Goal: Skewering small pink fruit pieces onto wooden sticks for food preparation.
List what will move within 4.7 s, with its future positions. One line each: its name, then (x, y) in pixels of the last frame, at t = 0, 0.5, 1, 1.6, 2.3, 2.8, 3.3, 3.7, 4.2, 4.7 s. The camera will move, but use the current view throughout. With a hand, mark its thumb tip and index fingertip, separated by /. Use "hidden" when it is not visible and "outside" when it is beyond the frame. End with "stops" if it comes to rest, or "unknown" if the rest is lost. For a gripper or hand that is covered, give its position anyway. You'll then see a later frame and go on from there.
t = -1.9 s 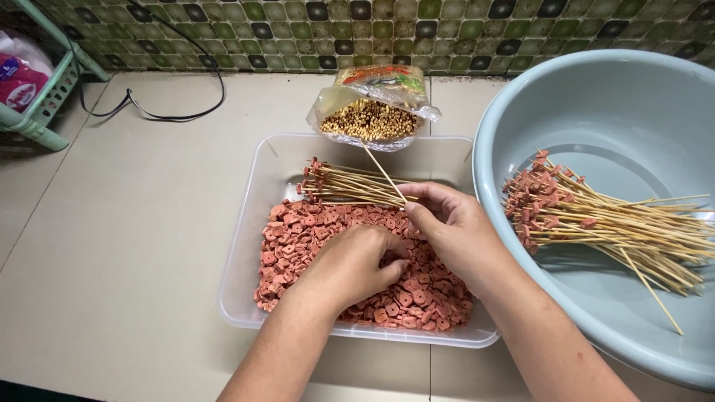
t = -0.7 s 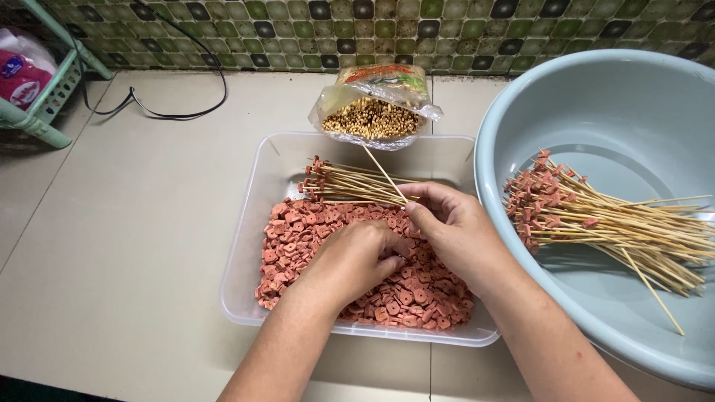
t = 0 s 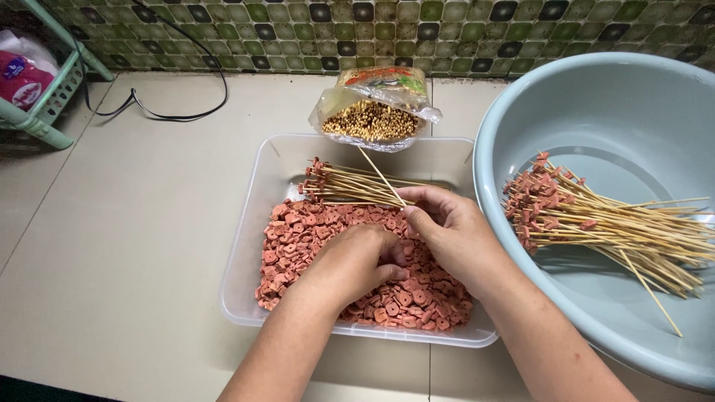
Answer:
thin wooden skewer: (389, 186) (388, 185) (387, 186) (351, 201) (352, 200) (356, 200) (359, 198) hidden hidden hidden
left hand: (398, 281)/(394, 272) (394, 265)/(390, 262) (385, 250)/(395, 245) (320, 186)/(322, 172) (333, 184)/(325, 167) (335, 188)/(336, 180) (321, 187)/(324, 171) (328, 185)/(307, 153) (347, 181)/(341, 158) (370, 121)/(370, 107)
right hand: (409, 211)/(395, 194) (409, 211)/(393, 192) (408, 210)/(393, 192) (395, 243)/(372, 212) (397, 239)/(374, 212) (398, 236)/(373, 209) (404, 227)/(376, 205) (419, 223)/(405, 192) (416, 230)/(402, 201) (409, 227)/(400, 197)

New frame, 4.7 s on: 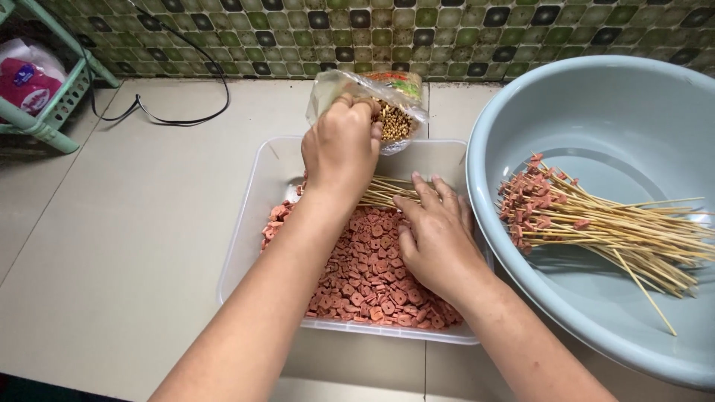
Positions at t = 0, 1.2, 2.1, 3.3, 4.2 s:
left hand: (371, 127)/(372, 114) (384, 101)/(382, 102) (429, 276)/(427, 278) (314, 262)/(310, 248) (310, 247)/(309, 253)
right hand: (409, 230)/(400, 201) (406, 225)/(392, 199) (407, 205)/(391, 197) stops

